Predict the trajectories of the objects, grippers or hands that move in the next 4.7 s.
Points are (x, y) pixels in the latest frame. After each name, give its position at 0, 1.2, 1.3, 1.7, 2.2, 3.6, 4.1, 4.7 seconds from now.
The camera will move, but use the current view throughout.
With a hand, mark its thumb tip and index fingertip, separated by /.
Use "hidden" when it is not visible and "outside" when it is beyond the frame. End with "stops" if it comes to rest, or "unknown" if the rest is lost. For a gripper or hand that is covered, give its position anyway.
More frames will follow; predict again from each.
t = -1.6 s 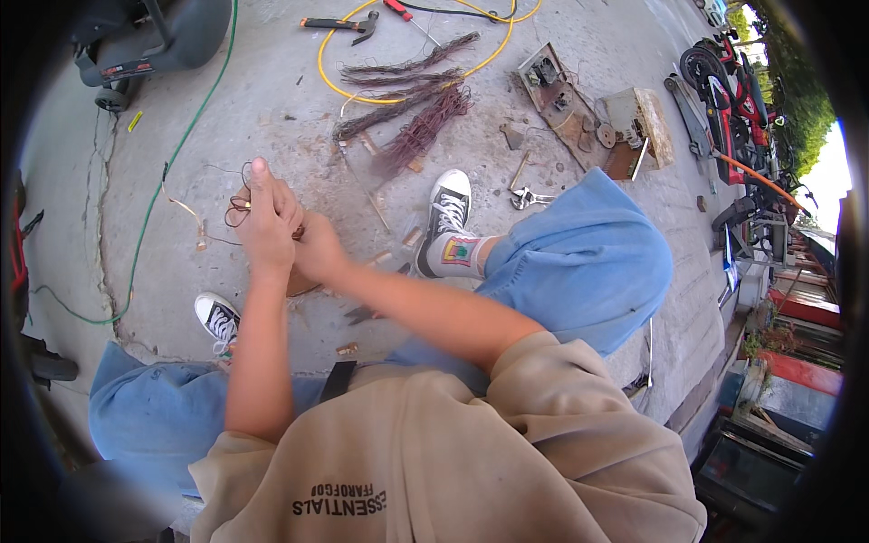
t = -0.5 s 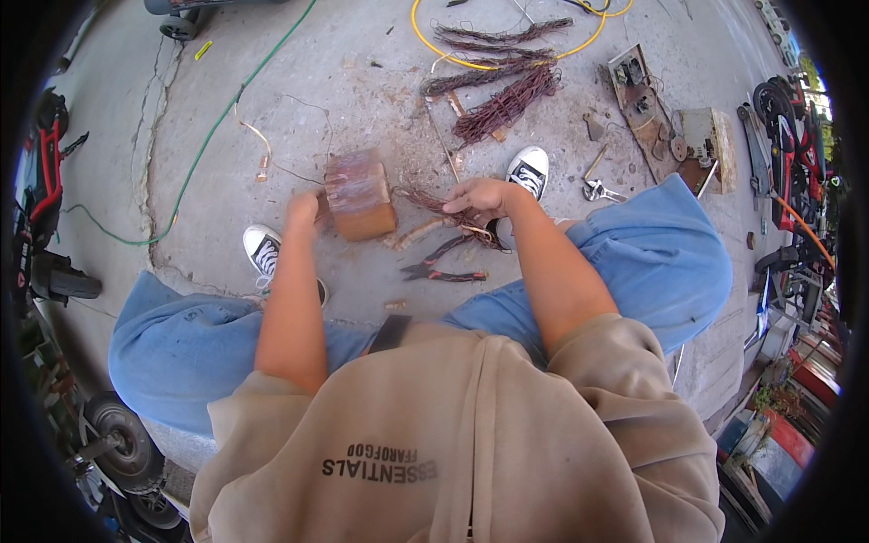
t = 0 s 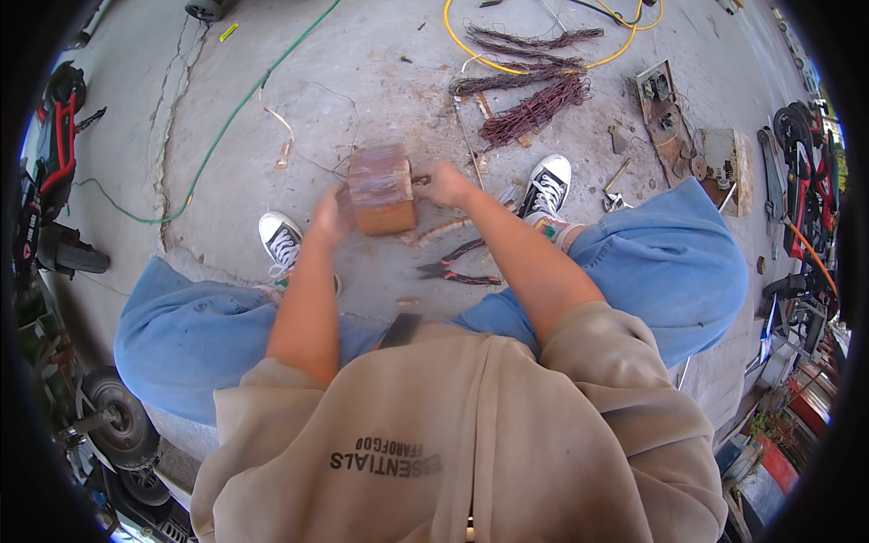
bundle of reddish copper wire: (422, 179) (479, 104) (496, 132) (461, 158) (445, 164) (336, 180) (399, 109) (462, 162)
left hand: (346, 187)/(357, 185) (307, 116)/(306, 111) (311, 147)/(317, 147) (358, 200)/(361, 189) (367, 200)/(370, 196) (321, 164)/(308, 166) (399, 122)/(383, 107) (352, 195)/(354, 185)
right hand: (412, 191)/(409, 182) (456, 85)/(455, 105) (487, 102)/(478, 120) (440, 148)/(448, 164) (445, 150)/(445, 153) (420, 173)/(421, 168) (362, 148)/(361, 125) (463, 146)/(469, 144)

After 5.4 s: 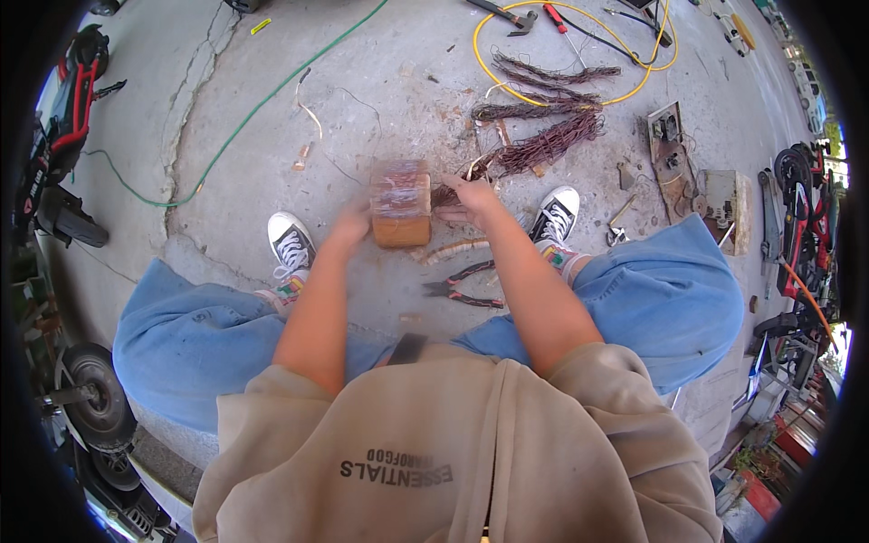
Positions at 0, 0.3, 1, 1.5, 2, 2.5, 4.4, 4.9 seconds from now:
bundle of reddish copper wire: (448, 191) (453, 192) (453, 184) (441, 200) (438, 204) (360, 199) (444, 189) (350, 190)
left hand: (377, 212)/(382, 201) (377, 208)/(381, 198) (376, 197)/(388, 191) (369, 188)/(385, 191) (340, 189)/(347, 197) (350, 170)/(342, 178) (349, 195)/(352, 191) (336, 187)/(312, 179)
right hand: (445, 178)/(450, 188) (459, 177)/(453, 180) (434, 179)/(438, 191) (434, 184)/(426, 188) (442, 187)/(438, 195) (442, 178)/(441, 184) (449, 174)/(443, 178) (438, 173)/(440, 168)

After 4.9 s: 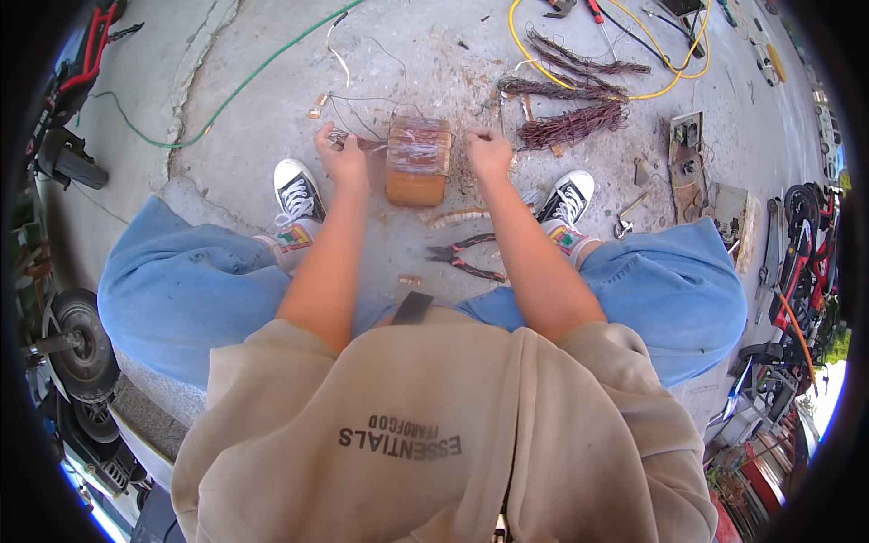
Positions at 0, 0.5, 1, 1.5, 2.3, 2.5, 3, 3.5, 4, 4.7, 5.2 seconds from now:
bundle of reddish copper wire: (364, 144) (389, 80) (520, 137) (473, 162) (346, 145) (338, 108) (538, 76) (485, 179) (492, 176) (455, 169) (330, 157)
left hand: (350, 139)/(326, 129) (384, 51)/(356, 23) (377, 123)/(380, 122) (388, 163)/(392, 154) (302, 111)/(289, 104) (298, 56)/(276, 45) (370, 88)/(372, 92) (392, 163)/(398, 155) (396, 160)/(403, 149) (383, 139)/(394, 144) (277, 137)/(278, 148)
right hand: (457, 138)/(459, 133) (388, 124)/(416, 65) (544, 113)/(535, 125) (462, 141)/(452, 154) (449, 114)/(463, 109) (395, 135)/(414, 86) (514, 100)/(528, 99) (500, 203)/(499, 190) (521, 202)/(508, 185) (456, 176)/(456, 164) (468, 105)/(474, 87)

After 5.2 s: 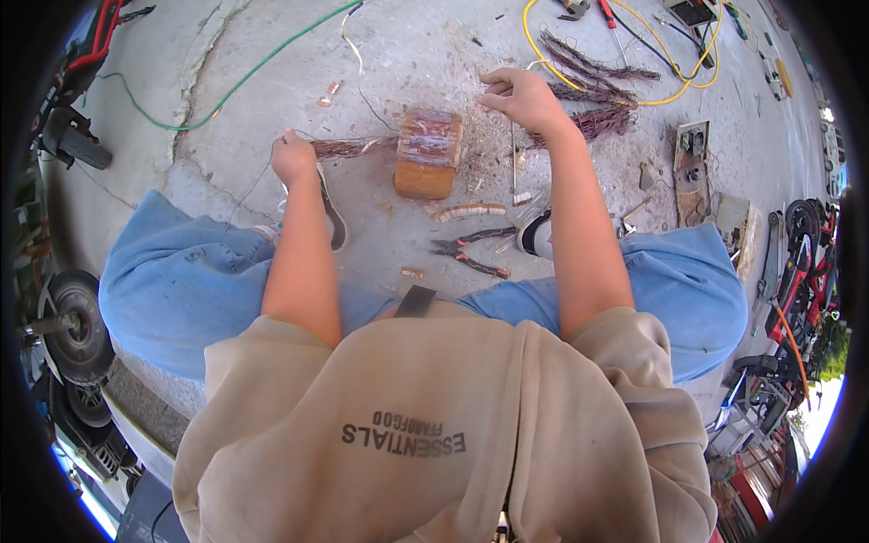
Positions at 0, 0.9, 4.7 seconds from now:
bundle of reddish copper wire: (339, 147) (376, 94) (699, 102)
left hand: (287, 124)/(288, 135) outside (279, 77)/(298, 76)
right hand: (481, 101)/(487, 84) (361, 178)/(368, 87) unknown

